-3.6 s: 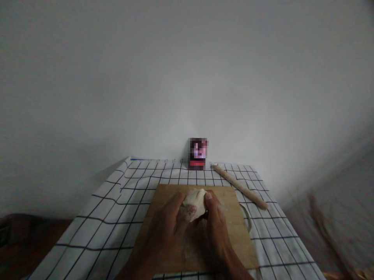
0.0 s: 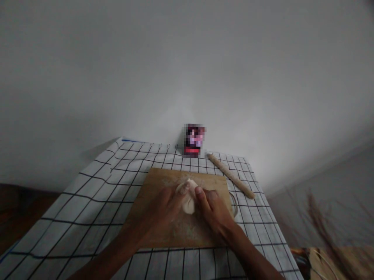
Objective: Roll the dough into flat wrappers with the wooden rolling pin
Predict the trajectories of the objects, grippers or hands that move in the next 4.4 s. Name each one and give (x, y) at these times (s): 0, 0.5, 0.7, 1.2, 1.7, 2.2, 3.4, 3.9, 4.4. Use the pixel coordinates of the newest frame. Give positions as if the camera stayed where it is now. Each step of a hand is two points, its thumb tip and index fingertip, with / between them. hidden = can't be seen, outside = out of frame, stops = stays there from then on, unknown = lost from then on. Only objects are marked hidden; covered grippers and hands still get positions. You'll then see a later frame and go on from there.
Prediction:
pale piece of dough: (189, 197) (185, 211) (185, 211) (185, 209) (186, 187) hidden (190, 200) (189, 204) (192, 201)
wooden rolling pin: (230, 176) (230, 176) (229, 177) (238, 175) (236, 174) (239, 174) (194, 214) (196, 203) (201, 219)
left hand: (192, 187)/(189, 206) (212, 188)/(214, 178) (216, 209)/(220, 187) (200, 198)/(202, 197) (194, 206)/(197, 206) (217, 191)/(221, 177) (188, 190)/(195, 182) (188, 180)/(192, 174) (190, 202)/(194, 187)

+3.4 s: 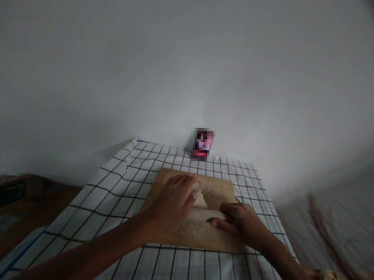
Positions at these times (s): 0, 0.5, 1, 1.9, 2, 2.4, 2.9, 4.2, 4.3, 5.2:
pale piece of dough: (199, 201) (196, 205) (200, 202) (197, 206) (197, 208) (196, 202) (191, 203) (199, 204) stops
wooden rolling pin: (202, 215) (203, 204) (207, 222) (201, 204) (203, 211) (207, 229) (210, 222) (205, 212) (200, 203) (203, 210)
left hand: (197, 190)/(203, 183) (196, 182)/(201, 176) (197, 202)/(202, 189) (192, 191)/(196, 177) (192, 196)/(196, 182) (195, 200)/(197, 189) (194, 190)/(202, 185) (193, 201)/(195, 184) (189, 194)/(191, 179) (190, 205)/(193, 186)
right hand: (214, 222)/(228, 226) (219, 190)/(217, 193) (223, 215)/(225, 222) (221, 195)/(216, 188) (222, 201)/(218, 198) (233, 213)/(233, 227) (233, 202)/(236, 218) (220, 196)/(226, 206) (217, 184)/(221, 193) (220, 197)/(221, 202)

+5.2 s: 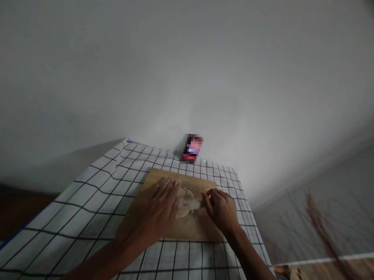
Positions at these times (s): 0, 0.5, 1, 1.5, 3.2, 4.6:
wooden rolling pin: (190, 205) (186, 195) (212, 193) (207, 178) (191, 221) (203, 217)
left hand: (178, 202)/(181, 185) (177, 190)/(182, 176) (168, 188)/(171, 184) (186, 191)/(191, 186) (195, 192)/(193, 191) (187, 190)/(196, 180)
right hand: (204, 195)/(206, 199) (202, 184)/(195, 178) (216, 201)/(218, 198) (211, 184)/(210, 187) (208, 200)/(219, 213) (209, 201)/(211, 213)

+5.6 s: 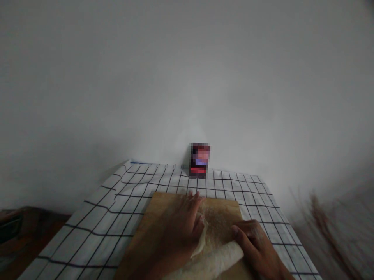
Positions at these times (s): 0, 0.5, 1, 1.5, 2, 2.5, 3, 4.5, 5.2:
pale piece of dough: (200, 239) (204, 233) (192, 228) (195, 233) (194, 234) (196, 238) (194, 243) (197, 250) (197, 250)
wooden rolling pin: (219, 260) (222, 249) (230, 211) (205, 231) (202, 221) (202, 249) (245, 233) (239, 234) (238, 236)
left hand: (199, 216)/(204, 197) (205, 220)/(209, 204) unknown
right hand: (233, 228)/(248, 247) (237, 222)/(251, 242) (247, 210)/(256, 233) (220, 211)/(228, 228) (215, 196)/(209, 191) (216, 255)/(220, 243) (266, 266)/outside (256, 257)/outside (255, 259)/outside

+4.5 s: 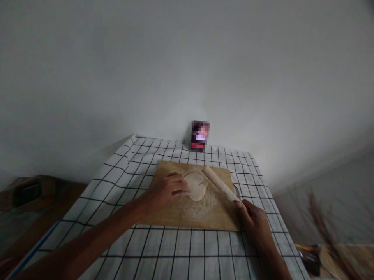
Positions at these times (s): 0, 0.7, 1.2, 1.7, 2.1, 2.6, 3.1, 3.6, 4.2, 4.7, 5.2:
pale piece of dough: (195, 186) (195, 186) (195, 186) (195, 186) (195, 186) (197, 192) (203, 197) (205, 195) (201, 193) (195, 193) (195, 195)
wooden rolling pin: (227, 191) (226, 193) (227, 194) (229, 191) (233, 191) (241, 192) (235, 188) (236, 188) (235, 190) (236, 192) (239, 194)
right hand: (237, 204)/(243, 219) (237, 205)/(242, 220) (237, 206)/(242, 220) (239, 206)/(243, 219) (244, 205)/(246, 219) (249, 203)/(249, 218) (246, 202)/(249, 217) (247, 201)/(247, 215) (246, 202)/(249, 218) (246, 205)/(248, 221) (248, 205)/(249, 220)

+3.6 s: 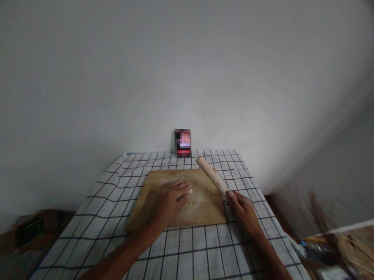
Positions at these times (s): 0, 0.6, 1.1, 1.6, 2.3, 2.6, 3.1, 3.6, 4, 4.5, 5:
pale piece of dough: (188, 193) (183, 192) (181, 194) (181, 195) (181, 190) (174, 184) (182, 188) (184, 185) (180, 189) (180, 189) (185, 191)
wooden rolling pin: (219, 183) (219, 185) (222, 187) (225, 189) (224, 185) (215, 187) (195, 185) (191, 194) (190, 203) (188, 191) (211, 164)
left hand: (189, 194)/(194, 189) (188, 186)/(194, 176) (181, 193)/(184, 191) (187, 191)/(189, 191) (177, 198)/(193, 190) (168, 164)/(179, 159) (182, 174)/(186, 166) (182, 186)/(185, 173) (178, 209)/(181, 188) (172, 175)/(180, 171) (186, 202)/(192, 185)
right hand: (229, 193)/(232, 206) (229, 193)/(235, 209) (230, 196)/(235, 212) (232, 196)/(236, 211) (231, 193)/(235, 207) (223, 193)/(232, 206) (204, 175)/(212, 183) (210, 195)/(204, 183) (210, 203)/(206, 196) (203, 194)/(207, 188) (206, 168)/(209, 179)

